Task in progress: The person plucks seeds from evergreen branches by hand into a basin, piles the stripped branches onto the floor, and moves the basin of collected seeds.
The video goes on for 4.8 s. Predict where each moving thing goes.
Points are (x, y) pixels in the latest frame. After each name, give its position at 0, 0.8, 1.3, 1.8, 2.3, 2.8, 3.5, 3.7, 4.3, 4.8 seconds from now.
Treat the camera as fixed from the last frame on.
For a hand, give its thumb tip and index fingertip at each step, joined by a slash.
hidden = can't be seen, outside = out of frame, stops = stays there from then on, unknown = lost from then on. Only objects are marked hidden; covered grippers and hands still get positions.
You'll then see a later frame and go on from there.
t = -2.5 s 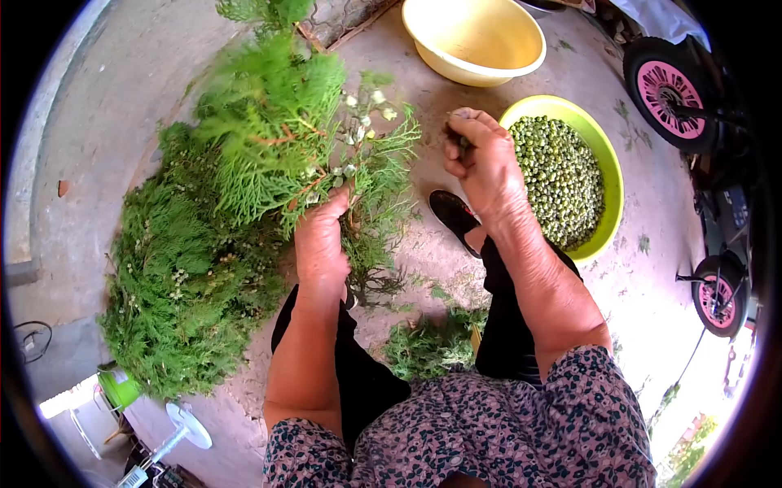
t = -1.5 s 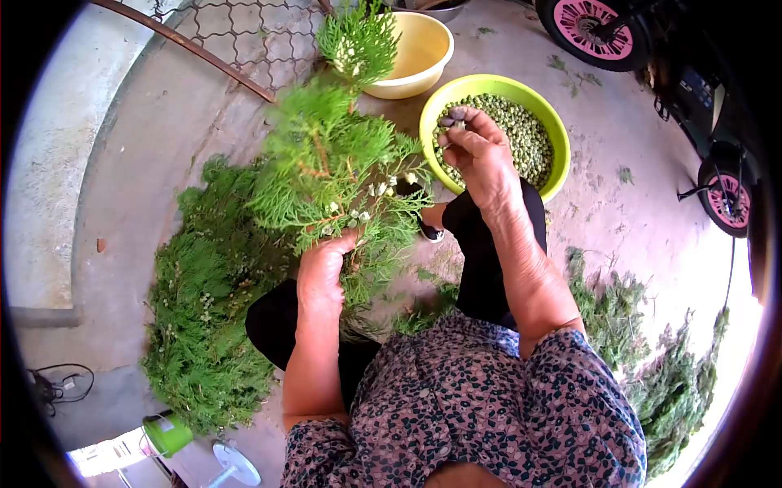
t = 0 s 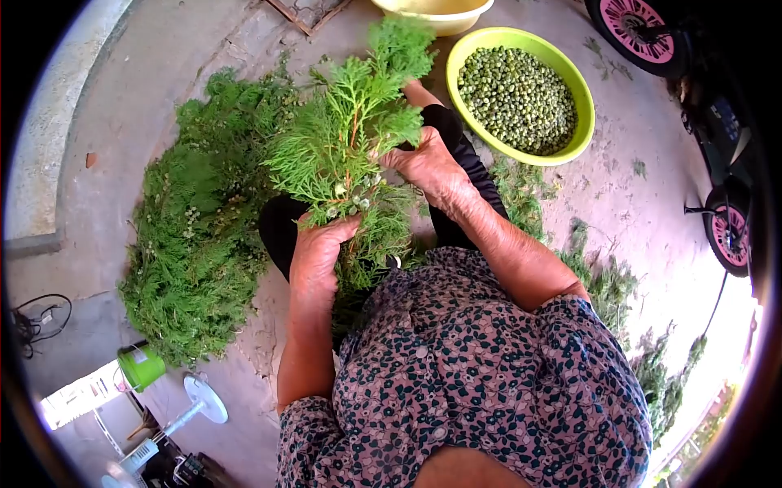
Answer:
evergreen branch with reddish stem: (351, 159) (355, 168) (351, 171) (334, 167) (349, 167) (352, 163) (351, 164) (354, 164) (340, 160) (345, 163)
left hand: (357, 221)/(354, 203) (360, 218)/(365, 212) (359, 228)/(353, 222) (351, 215)/(346, 206) (357, 221)/(356, 209) (361, 219)/(362, 206) (356, 218)/(362, 214) (361, 213)/(360, 204) (348, 218)/(352, 205) (356, 218)/(348, 204)
right hand: (373, 150)/(369, 143) (378, 174)/(373, 162) (413, 125)/(414, 122) (408, 176)/(404, 168) (410, 154)/(408, 158) (392, 178)/(382, 160) (494, 87)/(492, 68) (388, 174)/(392, 158) (407, 148)/(409, 145) (377, 173)/(380, 190)

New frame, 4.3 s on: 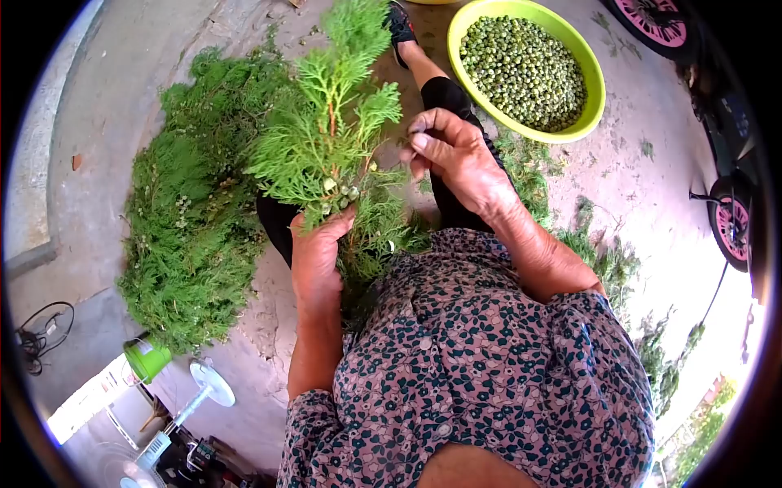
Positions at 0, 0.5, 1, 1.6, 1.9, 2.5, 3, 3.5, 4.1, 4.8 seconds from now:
evergreen branch with reddish stem: (336, 149) (341, 152) (345, 155) (349, 156) (337, 155) (336, 154) (341, 158) stops
left hand: (348, 215)/(352, 200) (357, 216)/(347, 198) (355, 217)/(346, 196) (354, 196)/(342, 179) (346, 192)/(340, 178) (341, 190)/(339, 179) (350, 188)/(347, 177) (353, 187)/(347, 176) (361, 190)/(355, 176) (367, 199)/(353, 181)
right hand: (414, 138)/(416, 135) (380, 168)/(384, 186) (396, 165)/(383, 168) (552, 62)/(560, 49) (536, 70)/(532, 58) (369, 167)/(370, 157) (362, 173)/(361, 163) (358, 178)/(373, 171) (403, 135)/(397, 140) (408, 138)/(406, 141)

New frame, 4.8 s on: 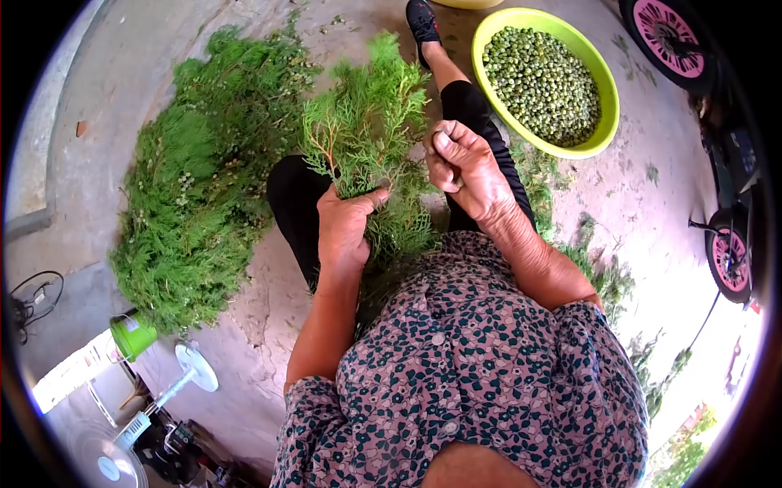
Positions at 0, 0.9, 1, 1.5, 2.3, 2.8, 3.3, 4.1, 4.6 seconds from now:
evergreen branch with reddish stem: (370, 149) (364, 136) (366, 136) (379, 155) (339, 139) (357, 135) (362, 142) (323, 153) (166, 155)
left hand: (387, 193)/(375, 173) (359, 170)/(355, 159) (357, 171)/(352, 160) (362, 178)/(352, 180) (338, 174)/(335, 169) (345, 173)/(339, 170) (354, 179)/(350, 173) (310, 182)/(308, 176) (167, 152)/(180, 134)
right hand: (438, 136)/(436, 138) (403, 170)/(406, 155) (400, 171)/(404, 160) (398, 177)/(392, 168) (381, 174)/(377, 161) (428, 143)/(426, 146) (379, 164)/(389, 153) (620, 67)/(604, 62) (389, 138)/(378, 126)

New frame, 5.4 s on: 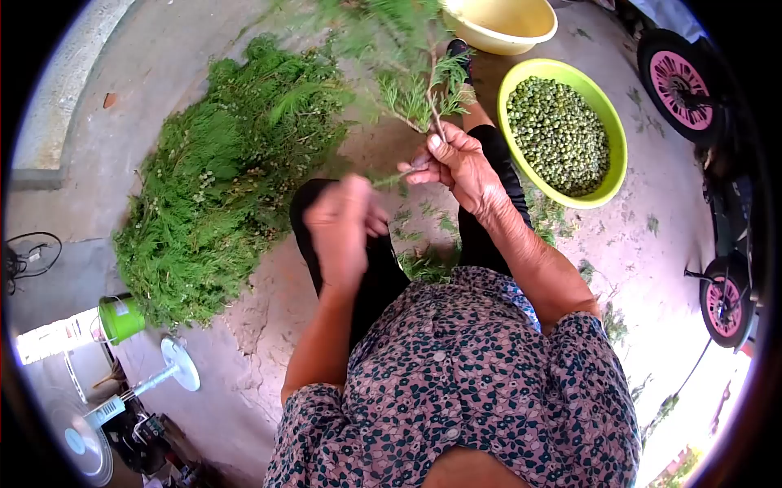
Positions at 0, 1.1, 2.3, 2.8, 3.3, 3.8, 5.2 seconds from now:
evergreen branch with reddish stem: (385, 55) (498, 118) hidden hidden hidden hidden hidden
left hand: (359, 186)/(370, 193) (340, 116)/(337, 112) (325, 97)/(332, 98) (450, 109)/(438, 104) (354, 71)/(346, 65) (181, 147)/(186, 140) (151, 229)/(153, 224)
right hand: (429, 141)/(419, 139) (545, 206)/(540, 221) (474, 169)/(471, 170) (412, 208)/(410, 211) (351, 194)/(350, 196) (267, 196)/(269, 193) (177, 206)/(171, 200)

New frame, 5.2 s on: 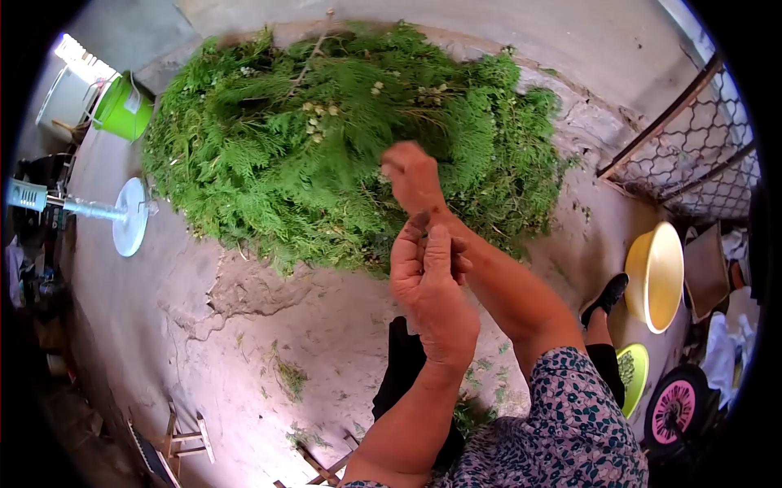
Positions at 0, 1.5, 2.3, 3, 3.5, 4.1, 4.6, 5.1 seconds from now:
bushy evergreen branch with seed cones: hidden (452, 186) (444, 183) (549, 263) (613, 250) (603, 201) stops
left hand: (438, 230)/(433, 214) (552, 240)/(550, 236) (563, 248)/(562, 244) (593, 257)/(586, 251) (601, 274)/(592, 268) (599, 286)/(585, 282) (598, 283)/(583, 291) unknown
right hand: (392, 165)/(392, 149) (489, 220)/(482, 221) (446, 233)/(442, 234) (554, 330)/(557, 325) (612, 289)/(613, 287) (604, 233)/(602, 234) (577, 212)/(590, 216) unknown

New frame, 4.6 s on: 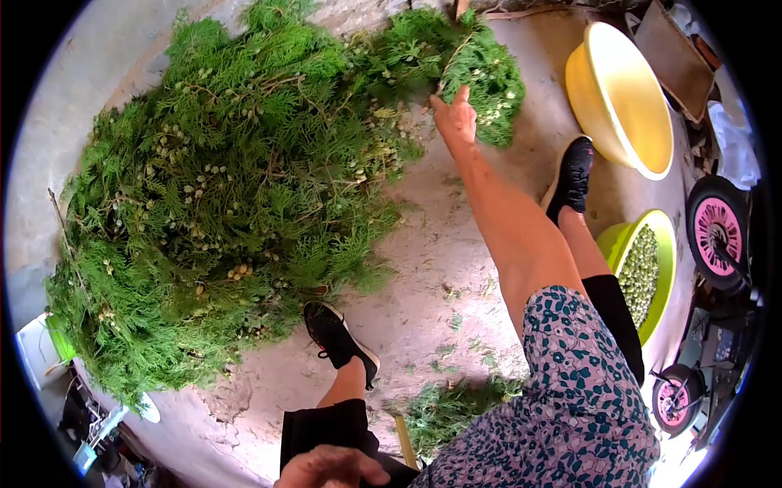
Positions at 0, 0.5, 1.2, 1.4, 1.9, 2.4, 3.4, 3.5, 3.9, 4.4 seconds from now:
bushy evergreen branch with seed cones: (458, 71) (453, 65) (446, 56) (424, 48) (455, 82) (420, 101) (422, 125) (430, 166) (474, 200) (444, 143)

